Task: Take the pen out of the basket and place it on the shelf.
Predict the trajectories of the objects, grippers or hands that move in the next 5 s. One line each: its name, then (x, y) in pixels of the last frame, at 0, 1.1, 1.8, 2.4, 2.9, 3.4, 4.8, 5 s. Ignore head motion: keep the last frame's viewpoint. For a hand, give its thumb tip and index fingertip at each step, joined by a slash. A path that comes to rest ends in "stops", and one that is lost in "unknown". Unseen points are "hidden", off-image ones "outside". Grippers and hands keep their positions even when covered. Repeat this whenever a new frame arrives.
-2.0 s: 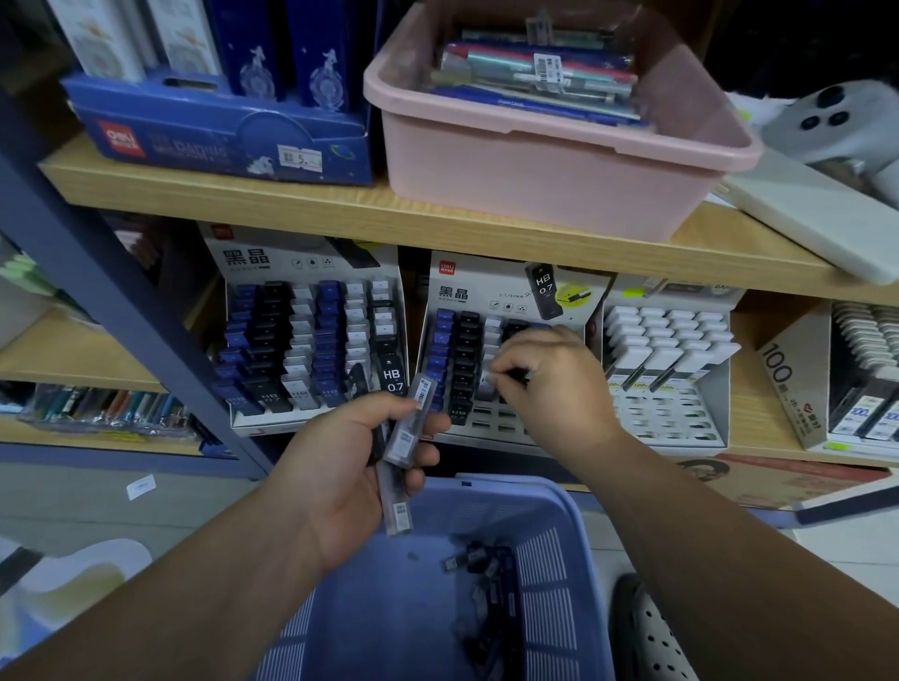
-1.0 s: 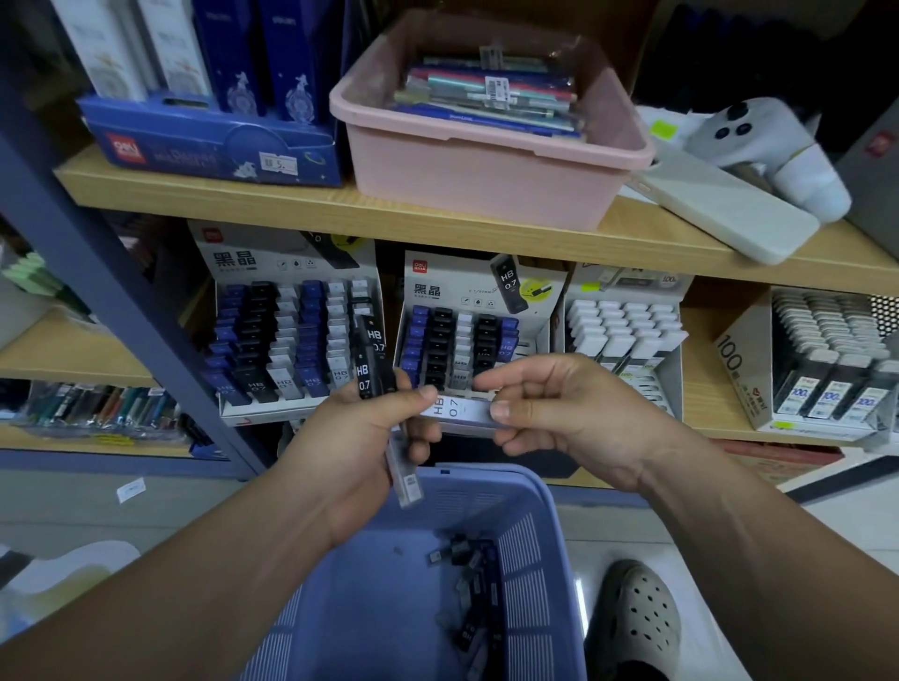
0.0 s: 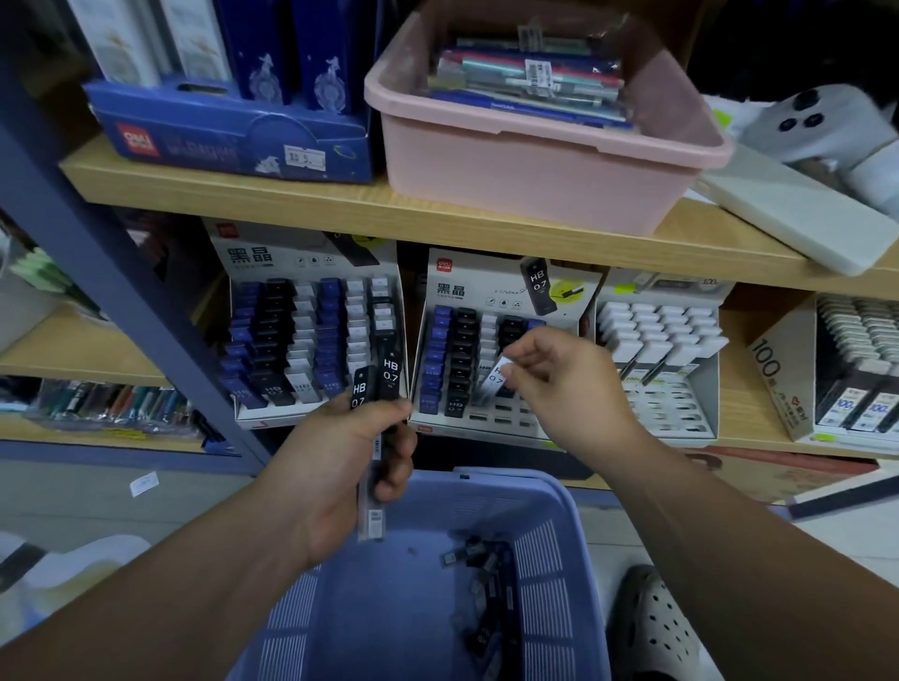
black pencil lead case: (389, 368) (496, 419) (514, 386) (512, 388) (511, 390) hidden hidden hidden
black pencil lead case: (361, 389) (424, 415) (403, 426) (445, 437) (527, 388) (508, 407) hidden (508, 410)
gray pencil lead case: (371, 503) (396, 534) (391, 520) (386, 527) (409, 463) (408, 436) (371, 295) (424, 287)
left hand: (414, 406)/(408, 409) (468, 431)/(464, 429) (413, 406)/(430, 425) (461, 409)/(467, 414) (421, 400)/(443, 400) (415, 391)/(452, 392) (287, 301)/(292, 308) (262, 324)/(247, 304)
right hand: (505, 364)/(506, 361) (514, 394)/(515, 377) (528, 382)/(523, 370) (472, 387)/(471, 384) (546, 372)/(549, 366) (517, 405)/(515, 396) (422, 310)/(415, 305) (462, 274)/(454, 271)

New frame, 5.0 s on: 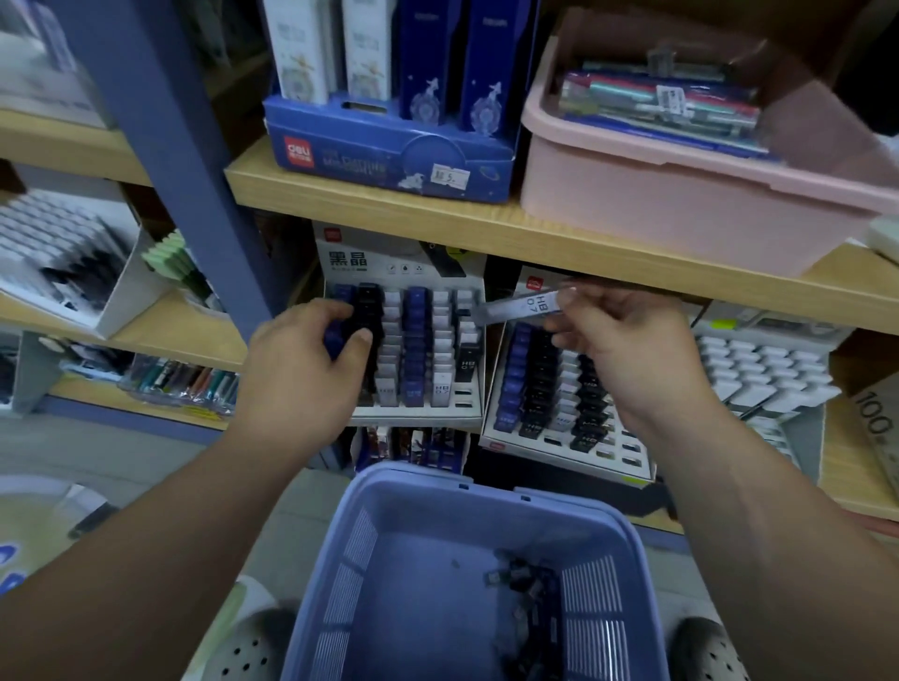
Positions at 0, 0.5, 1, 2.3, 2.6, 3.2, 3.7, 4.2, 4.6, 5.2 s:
blue plastic basket: (475, 590) (475, 590) (475, 590) (443, 621) (422, 617) stops
gray pencil lead case: (520, 306) (481, 365) (471, 370) (470, 375) (470, 375) hidden hidden hidden hidden hidden
left hand: (363, 328)/(348, 307) (368, 363)/(341, 316) (382, 387)/(339, 316) (520, 601)/(494, 553) (533, 613)/(509, 562) (533, 622)/(514, 555) (541, 621)/(517, 576) (556, 611)/(536, 611) (556, 603)/(545, 612) (567, 612)/(550, 625)
right hand: (563, 296)/(558, 294) (495, 351)/(491, 343) (480, 357)/(472, 348) (648, 619)/(653, 608) (637, 605)/(633, 607) stops

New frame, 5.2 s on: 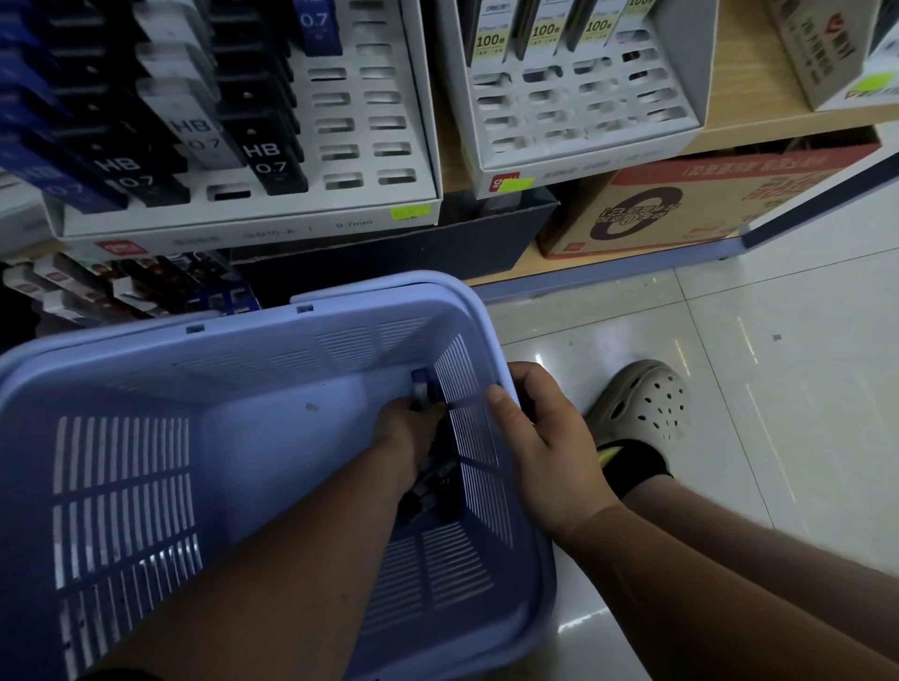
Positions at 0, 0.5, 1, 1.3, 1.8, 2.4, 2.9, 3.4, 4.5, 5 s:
blue plastic basket: (274, 486) (273, 485) (271, 488) (267, 492) (274, 489) (261, 502) (260, 508) (267, 504) (272, 500) (273, 498)
bunch of blue and black lead cases: (423, 392) (425, 397) (425, 404) (433, 414) (430, 410) (360, 401) (355, 454) (379, 444) (380, 413) (387, 419)
gray pencil lead case: hidden hidden hidden hidden hidden hidden (410, 441) (410, 441) (410, 441) (387, 425)
left hand: (452, 402)/(442, 419) (455, 404)/(448, 417) (448, 414)/(446, 418) (459, 445)/(452, 431) (456, 435)/(442, 419) (390, 427)/(386, 405) (373, 472)/(366, 466) (399, 482)/(376, 451) (395, 441)/(389, 431) (393, 456)/(375, 446)

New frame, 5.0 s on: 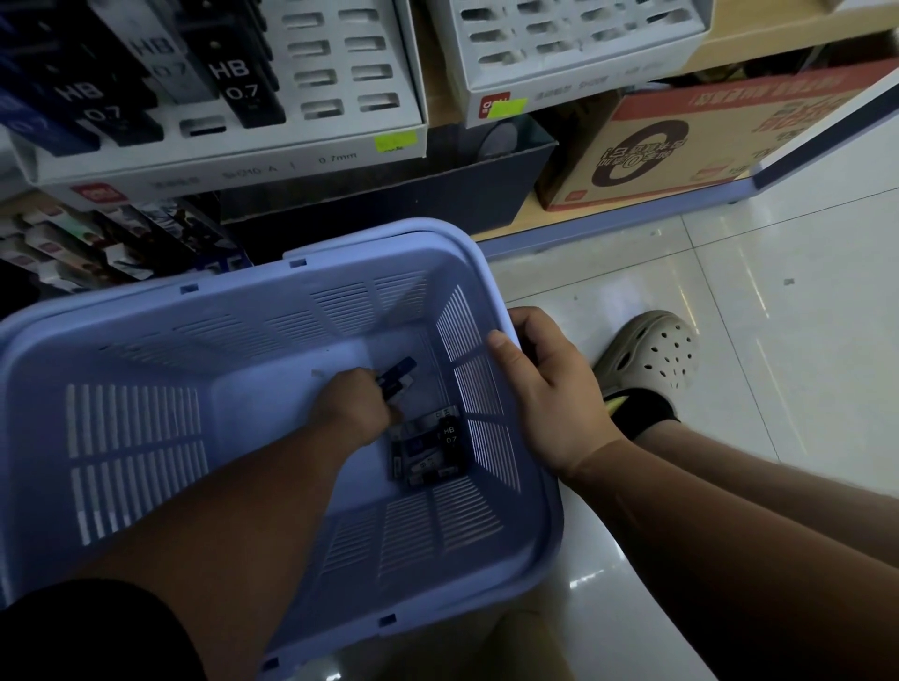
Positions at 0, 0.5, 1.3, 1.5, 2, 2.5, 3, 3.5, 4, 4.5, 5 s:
blue plastic basket: (278, 444) (271, 465) (300, 443) stops
bunch of blue and black lead cases: (393, 381) (326, 394) (211, 432) (216, 430) (225, 443) hidden outside outside outside outside (54, 233)
gray pencil lead case: hidden hidden hidden hidden (344, 437) (414, 159) outside outside (95, 20) (109, 46) (109, 46)
gray pencil lead case: (393, 386) (363, 366) (224, 400) (230, 398) (265, 407) hidden hidden outside outside outside (285, 62)
left hand: (401, 417)/(383, 408) (369, 395)/(357, 404) (246, 414)/(239, 424) (252, 412)/(242, 420) (276, 437)/(263, 446) unknown
right hand: (492, 331)/(484, 332) (487, 334)/(492, 321) (370, 439)/(402, 436) (374, 433)/(399, 436) (350, 399)/(352, 407) (416, 65)/(402, 23) outside outside (130, 16)/(106, 4) outside outside

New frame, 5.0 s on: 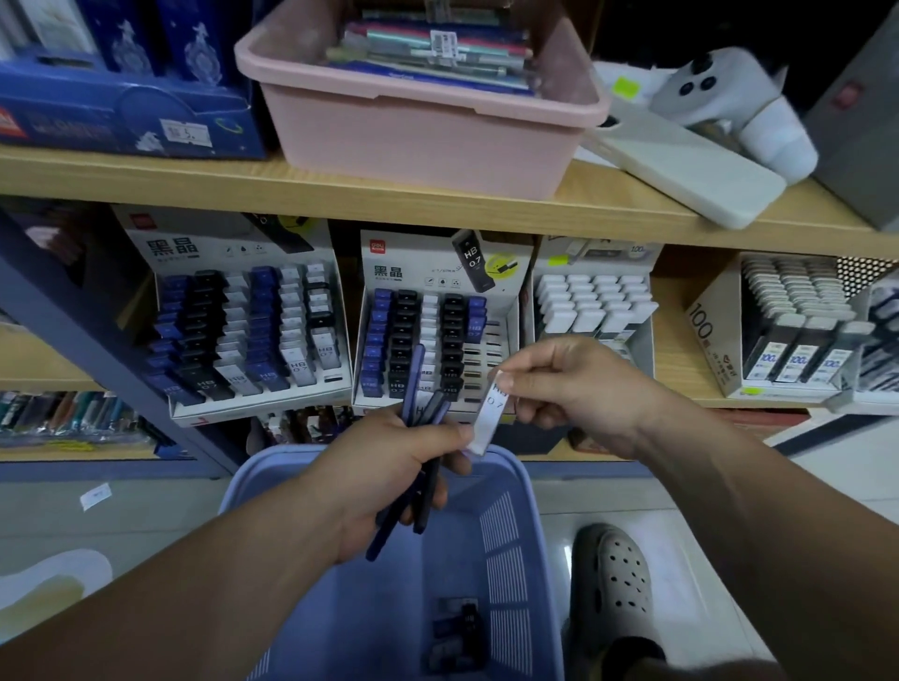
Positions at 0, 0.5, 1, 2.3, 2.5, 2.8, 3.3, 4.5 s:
bunch of blue and black lead cases: (416, 449) (401, 427) (388, 423) (370, 404) (387, 418) (397, 422) (402, 427) (372, 410)
gray pencil lead case: (489, 414) (516, 293) (502, 307) (496, 311) (495, 312) (495, 312) (495, 312) hidden
black pencil lead case: hidden hidden hidden (396, 413) (407, 428) (418, 436) (447, 437) (498, 319)
left hand: (470, 430)/(467, 442) (437, 365)/(441, 401) (425, 359)/(424, 390) (399, 363)/(409, 365) (418, 390)/(440, 384) (439, 387)/(464, 396) (442, 383)/(455, 395) (410, 368)/(413, 381)
right hand: (496, 384)/(492, 383) (531, 281)/(531, 273) (515, 302)/(514, 298) (435, 321)/(440, 334) (425, 385)/(414, 376) (425, 431)/(424, 398) (450, 422)/(443, 399) (512, 305)/(506, 291)

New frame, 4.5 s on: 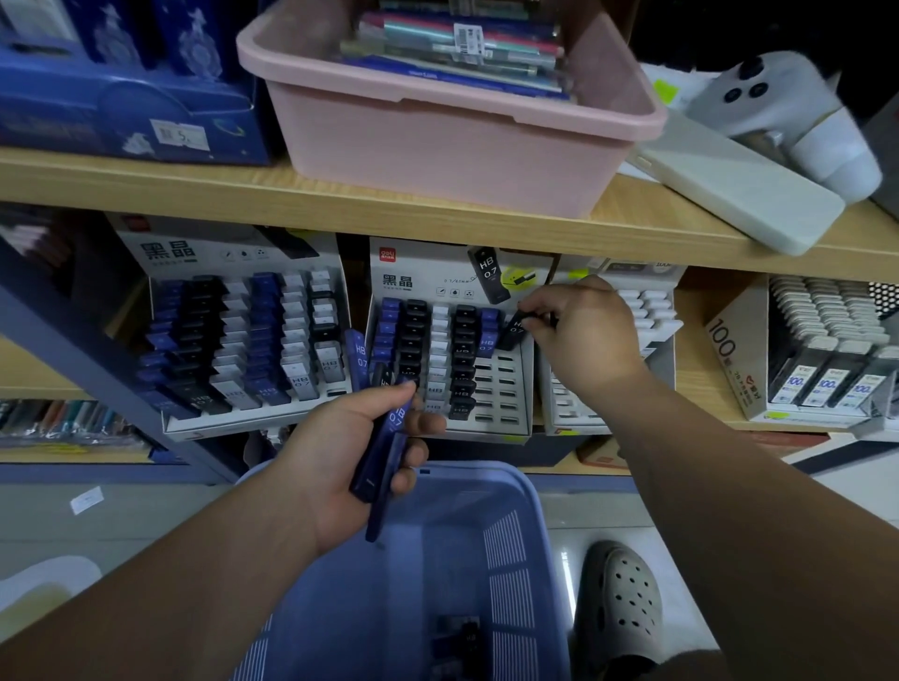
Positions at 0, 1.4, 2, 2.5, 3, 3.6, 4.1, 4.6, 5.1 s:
bunch of blue and black lead cases: (379, 435) (385, 432) (404, 424) (418, 405) (393, 400) (374, 398) (393, 406) (379, 450) (266, 461)
blue pencil lead case: hidden (414, 468) (483, 427) (480, 410) (513, 339) (489, 347) hidden hidden hidden
blue pencil lead case: (382, 449) (398, 439) (440, 450) (447, 461) (424, 444) (401, 434) (419, 434) (438, 463) (362, 356)
left hand: (421, 390)/(424, 404) (407, 371)/(427, 383) (443, 396)/(463, 401) (464, 411)/(474, 410) (432, 390)/(444, 403) (412, 412)/(428, 408) (433, 406)/(440, 406) (414, 455)/(429, 465) (308, 450)/(308, 476)
right hand: (529, 320)/(522, 304) (411, 445)/(430, 429) (486, 392)/(486, 391) (491, 372)/(492, 366) (535, 331)/(526, 317) (504, 335)/(492, 322) (469, 336)/(472, 344) (465, 417)/(454, 406) (394, 335)/(384, 316)

